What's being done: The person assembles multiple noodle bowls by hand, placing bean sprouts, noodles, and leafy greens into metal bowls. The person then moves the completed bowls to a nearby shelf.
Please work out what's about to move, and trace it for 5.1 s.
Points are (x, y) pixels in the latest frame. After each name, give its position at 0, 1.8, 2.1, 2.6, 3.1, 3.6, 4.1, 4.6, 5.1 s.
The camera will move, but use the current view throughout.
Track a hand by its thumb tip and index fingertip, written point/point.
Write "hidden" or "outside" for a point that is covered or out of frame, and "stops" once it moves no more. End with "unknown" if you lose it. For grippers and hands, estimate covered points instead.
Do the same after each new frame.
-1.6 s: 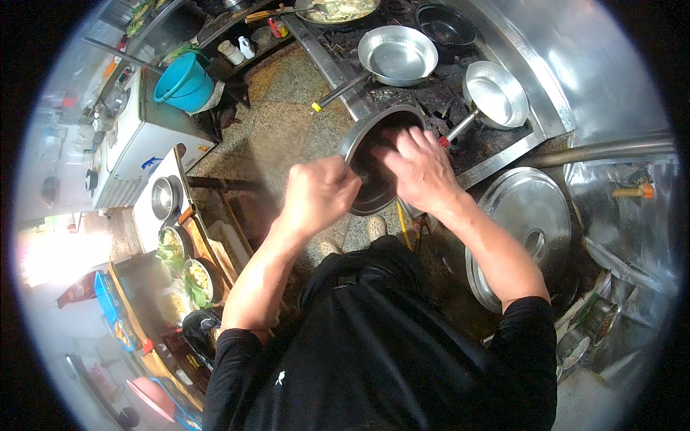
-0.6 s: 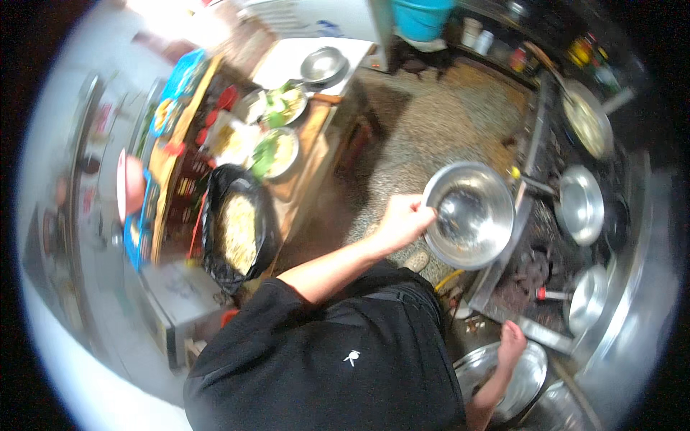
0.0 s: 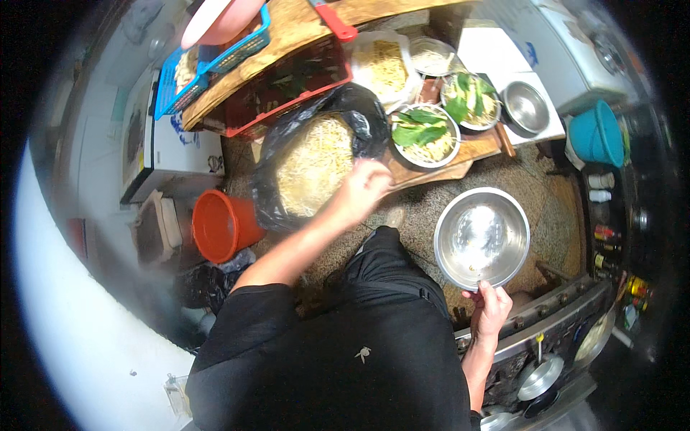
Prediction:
steel bowl: (482, 238) (447, 108) stops
black plastic bag of bean sprouts: (316, 162) (273, 144) (268, 143) (285, 121) (283, 134) (237, 151) (267, 165) (258, 163) (247, 162)
left hand: (385, 183)/(383, 176) (222, 170)/(227, 159) (229, 174)/(232, 171) (234, 145)/(240, 134) (219, 165)/(220, 155) (208, 175)/(205, 166) (260, 196)/(232, 200) (221, 180)/(225, 174) (220, 183)/(225, 175)
right hand: (486, 282)/(479, 282) (358, 137)/(356, 132) (352, 142)/(347, 133) (357, 124)/(354, 120) (369, 114)/(366, 117) (322, 123)/(317, 119) (332, 142)/(330, 132) (345, 114)/(339, 108) (320, 113)/(315, 105)

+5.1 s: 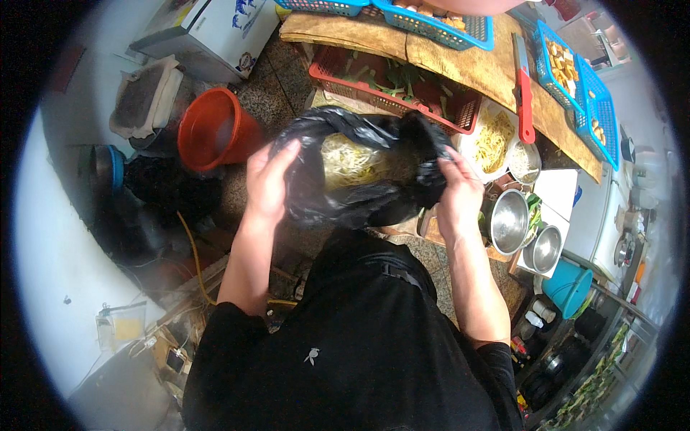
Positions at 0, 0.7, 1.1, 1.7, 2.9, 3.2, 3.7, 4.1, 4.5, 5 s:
black plastic bag of bean sprouts: (358, 167) (376, 157) (349, 155) (363, 177) (367, 168) (367, 168) (367, 168) (364, 170) (378, 164) (356, 154)
left hand: (291, 145)/(301, 138) (365, 170)/(356, 127) (343, 191)/(346, 183) (324, 187)/(318, 169) (340, 177)/(343, 162) (354, 169)/(356, 145) (337, 194)/(343, 169) (305, 160)/(288, 142) (306, 141)/(306, 133) (259, 129)/(261, 125)
right hand: (444, 164)/(443, 149) (469, 170)/(474, 159) (356, 201)/(357, 186) (394, 194)/(406, 172) (394, 178)/(395, 159) (364, 170)/(371, 141) (408, 170)/(404, 151) (420, 187)/(439, 178) (459, 143)/(457, 140) (459, 146)/(457, 140)

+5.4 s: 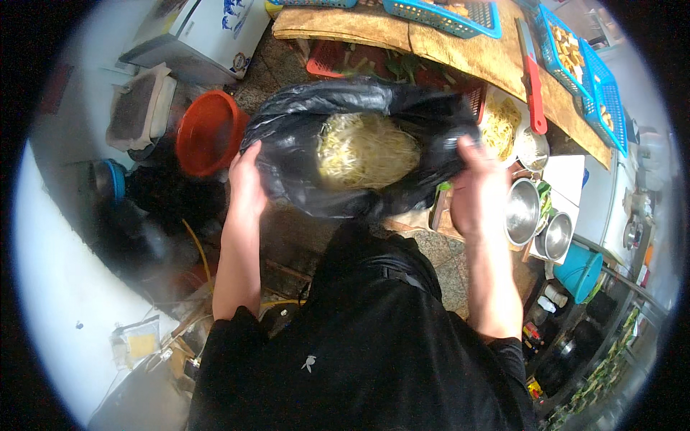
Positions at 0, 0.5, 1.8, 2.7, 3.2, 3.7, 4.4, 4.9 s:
steel bowl: (522, 211) (522, 211) (522, 211) (522, 211) (522, 214) (512, 187) (452, 155) (382, 171)
left hand: (255, 139)/(261, 136) (259, 144)/(267, 144) (307, 141)/(297, 101) (366, 225)/(372, 216) (388, 175)/(399, 153) (379, 187)/(384, 151) (354, 196)/(366, 166) (359, 165)/(350, 133)
right hand: (464, 145)/(459, 138) (494, 148)/(487, 137) (412, 166)/(430, 135) (459, 203)/(456, 205) (516, 238)/(511, 236) (515, 223)/(510, 220) (468, 193)/(462, 201) (401, 185)/(410, 195)

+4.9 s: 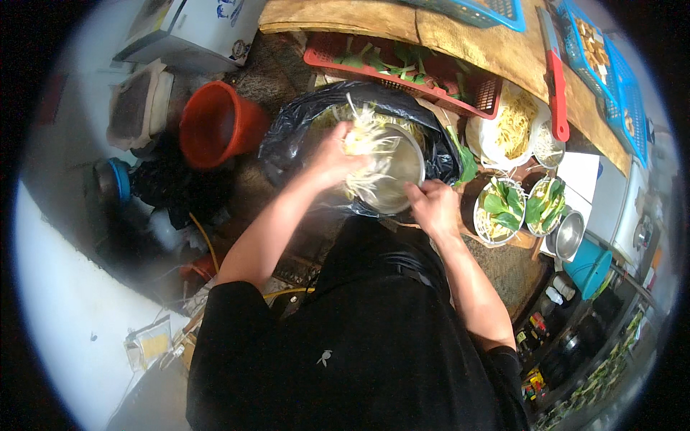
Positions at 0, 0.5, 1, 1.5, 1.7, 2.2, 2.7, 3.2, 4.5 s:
steel bowl: (388, 169) (428, 168) (432, 173) (416, 157) (408, 157) (406, 153) (405, 162) (413, 165) (562, 263)
handful of bean sprouts: (364, 140) (421, 165) (427, 171) (419, 152) (415, 149) (410, 146) (410, 157) (414, 154) (549, 259)
left hand: (364, 162)/(354, 126) (356, 107)/(338, 100) (378, 172)/(385, 155) (398, 171)/(411, 147) (407, 172)/(420, 146) (431, 170)/(429, 141) (404, 168)/(390, 134) (424, 192)/(438, 178) (499, 142)/(498, 127)
right hand: (409, 184)/(418, 194) (453, 188)/(453, 205) (455, 193)/(456, 210) (429, 179)/(430, 198) (422, 182)/(421, 194) (422, 177)/(423, 188) (422, 191)/(419, 197) (433, 195)/(429, 202) (546, 288)/(545, 284)

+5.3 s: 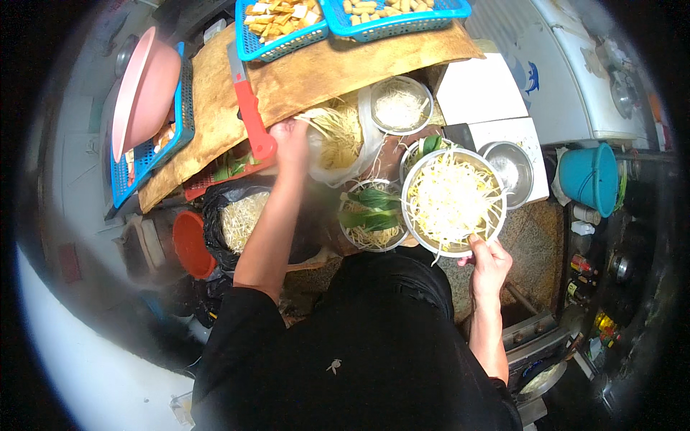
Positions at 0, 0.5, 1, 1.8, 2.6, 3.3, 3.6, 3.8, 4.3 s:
steel bowl: (454, 201) (426, 196) (405, 184) (387, 164) (446, 178) (501, 218) (496, 218) (493, 214) (443, 186)
handful of bean sprouts: (453, 200) (428, 193) (407, 181) hidden hidden hidden hidden hidden hidden
handful of yellow noodles: (321, 121) (316, 119) (319, 118) (387, 158) (446, 176) (494, 221) (488, 223) (485, 218) (440, 185)
left hand: (301, 114)/(304, 113) (300, 122)/(307, 117) (303, 118)/(306, 117) (375, 164)/(380, 153) (310, 147)/(301, 133) (402, 117)/(392, 106) (396, 112)/(394, 106) (394, 105)/(392, 101) (410, 184)/(421, 164)
right hand: (474, 237)/(468, 233) (453, 226)/(448, 225) (430, 211)/(424, 216) (411, 195)/(406, 202) (463, 217)/(456, 210) (497, 266)/(493, 257) (490, 267)/(487, 259) (490, 261)/(486, 254) (448, 220)/(441, 218)

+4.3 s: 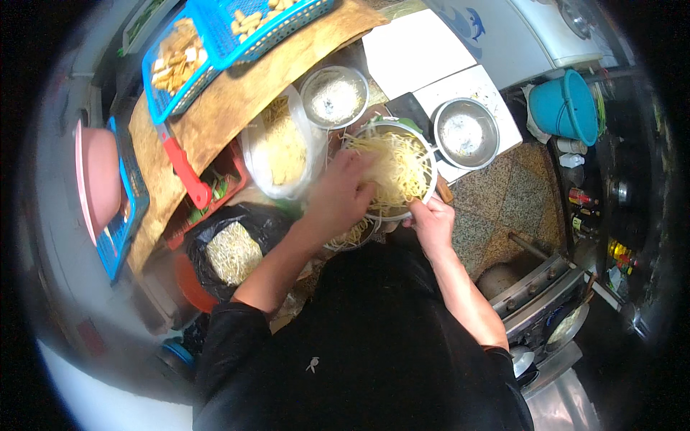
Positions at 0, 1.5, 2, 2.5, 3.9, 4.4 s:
steel bowl: (392, 169) (363, 193) stops
handful of yellow noodles: (395, 167) (368, 187) hidden hidden hidden hidden
bunch of leafy greens: hidden hidden hidden hidden (369, 175) (361, 189)
left hand: (357, 178)/(362, 155) (335, 188)/(325, 164) (224, 175)/(218, 167) (190, 196)/(186, 196) (373, 194)/(363, 172) (345, 197)/(339, 179)
right hand: (412, 200)/(405, 200) (399, 202)/(395, 206) (425, 198)/(418, 206) (452, 241)/(446, 250) (433, 212)/(430, 212) (385, 221)/(368, 190)

